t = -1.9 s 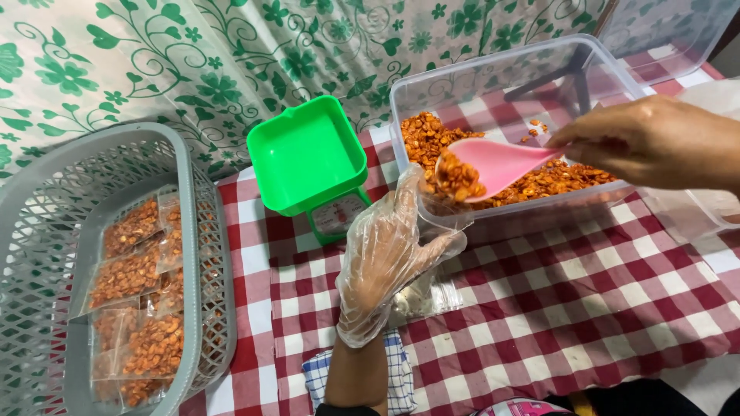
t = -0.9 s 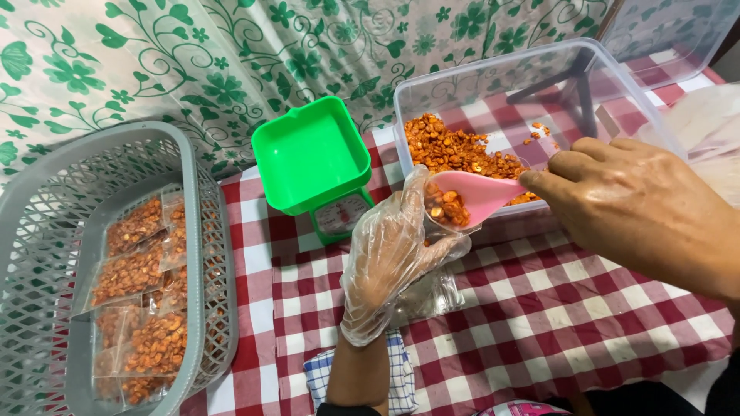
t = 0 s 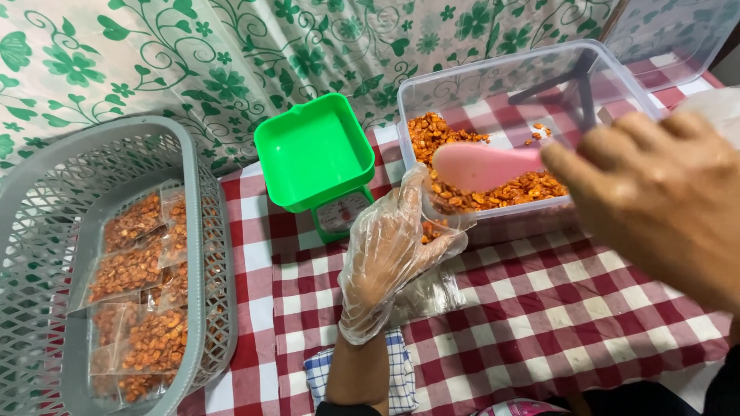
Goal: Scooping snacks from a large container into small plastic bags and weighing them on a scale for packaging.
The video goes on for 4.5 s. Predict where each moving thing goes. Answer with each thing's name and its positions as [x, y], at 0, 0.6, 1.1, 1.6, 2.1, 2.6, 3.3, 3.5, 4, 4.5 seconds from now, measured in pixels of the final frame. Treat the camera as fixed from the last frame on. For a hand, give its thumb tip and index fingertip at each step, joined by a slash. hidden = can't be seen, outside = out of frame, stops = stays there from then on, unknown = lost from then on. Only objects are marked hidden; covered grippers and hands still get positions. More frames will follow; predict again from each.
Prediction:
pink plastic scoop: [491, 165] [573, 146] [506, 141] [521, 115] [522, 116] [510, 166] [481, 183] [484, 169] [529, 110] [503, 135]
small clear snack bag: [442, 222] [441, 222] [440, 221] [440, 222] [439, 223] [438, 224] [437, 220] [431, 217] [412, 211] [423, 207]
left hand: [457, 232]/[423, 166] [458, 231]/[424, 172] [457, 231]/[424, 169] [457, 233]/[425, 170] [458, 233]/[426, 171] [455, 233]/[425, 169] [453, 232]/[424, 161] [455, 215]/[418, 157] [438, 212]/[402, 159] [447, 201]/[411, 152]
right hand: [572, 177]/[556, 136] [596, 121]/[600, 130] [526, 136]/[526, 142] [552, 112]/[541, 114] [573, 121]/[561, 113] [577, 160]/[550, 144] [558, 184]/[535, 167] [562, 184]/[539, 141] [580, 101]/[561, 110] [535, 132]/[523, 138]

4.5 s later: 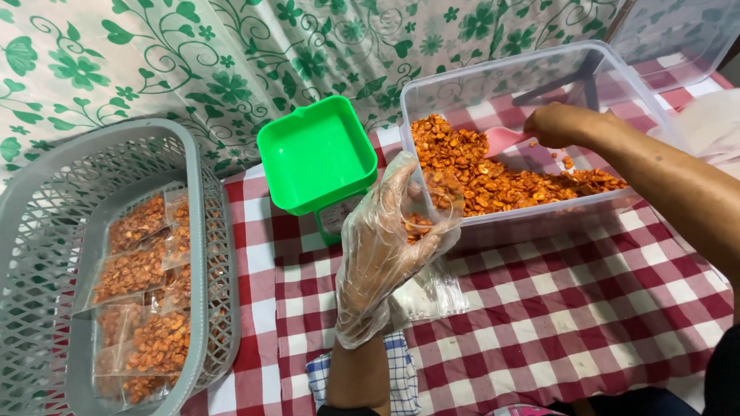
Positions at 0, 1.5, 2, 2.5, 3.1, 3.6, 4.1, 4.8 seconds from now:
pink plastic scoop: [509, 138] [496, 167] [505, 123] [526, 145] [504, 137] [514, 124] [510, 148] [523, 107]
right hand: [541, 134]/[529, 140] [573, 166]/[535, 147] [584, 141]/[563, 106] [570, 130]/[567, 146] [530, 135]/[524, 138] [558, 129]/[542, 122] [583, 144]/[549, 132] [579, 120]/[573, 94]

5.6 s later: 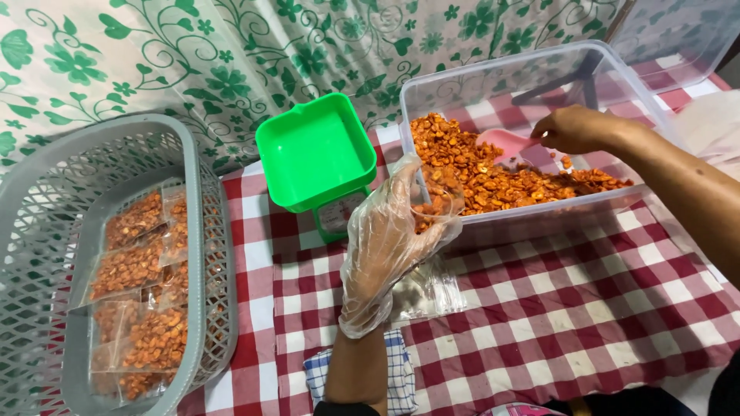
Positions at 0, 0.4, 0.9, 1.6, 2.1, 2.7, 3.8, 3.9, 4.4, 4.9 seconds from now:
pink plastic scoop: [513, 143] [509, 128] [510, 136] [524, 111] [571, 153] [512, 146] [503, 153] [496, 155] [473, 175] [531, 127]
right hand: [538, 140]/[532, 142] [552, 132]/[538, 124] [587, 129]/[555, 115] [597, 114]/[589, 95] [605, 133]/[591, 124] [533, 146]/[532, 147] [580, 143]/[545, 127] [573, 144]/[540, 130] [588, 181]/[532, 146] [629, 128]/[596, 114]

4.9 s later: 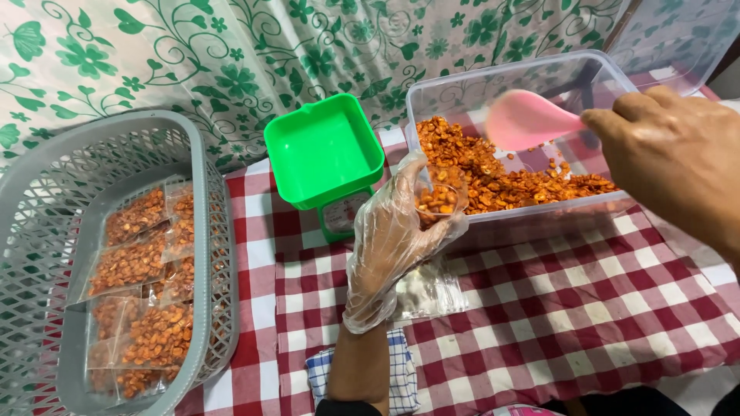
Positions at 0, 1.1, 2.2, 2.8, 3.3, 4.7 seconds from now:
pink plastic scoop: [540, 120] [563, 167] stops
small clear snack bag: [438, 200] [437, 196] [458, 189] [447, 180] [439, 185] [322, 170]
left hand: [463, 218]/[424, 159] [466, 216]/[429, 160] [477, 240]/[425, 140] [470, 218]/[431, 144] [458, 204]/[440, 154] [274, 206]/[258, 165]
right hand: [627, 130]/[595, 117] [535, 154]/[522, 127] [496, 162]/[512, 100] [457, 188]/[469, 101] [454, 183]/[449, 129] [344, 174]/[330, 161]

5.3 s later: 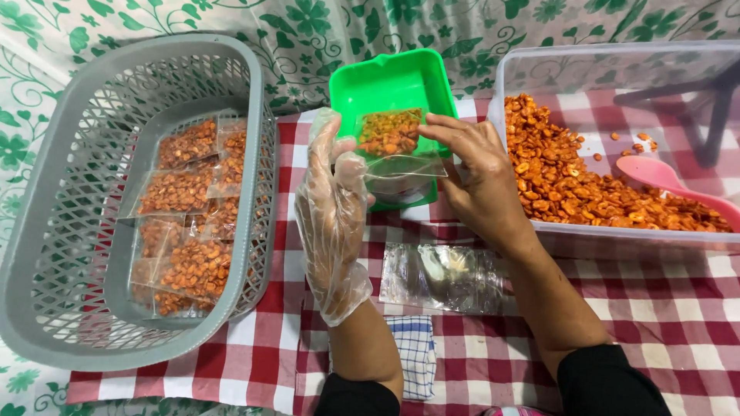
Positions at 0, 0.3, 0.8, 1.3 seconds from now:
small clear snack bag: [392, 141] [391, 140] [396, 140] [451, 171]
left hand: [351, 160]/[336, 120] [344, 157]/[329, 121] [354, 155]/[353, 116] [442, 221]/[411, 176]
right hand: [442, 163]/[414, 127] [449, 162]/[420, 125] [433, 165]/[405, 146] [501, 214]/[502, 182]

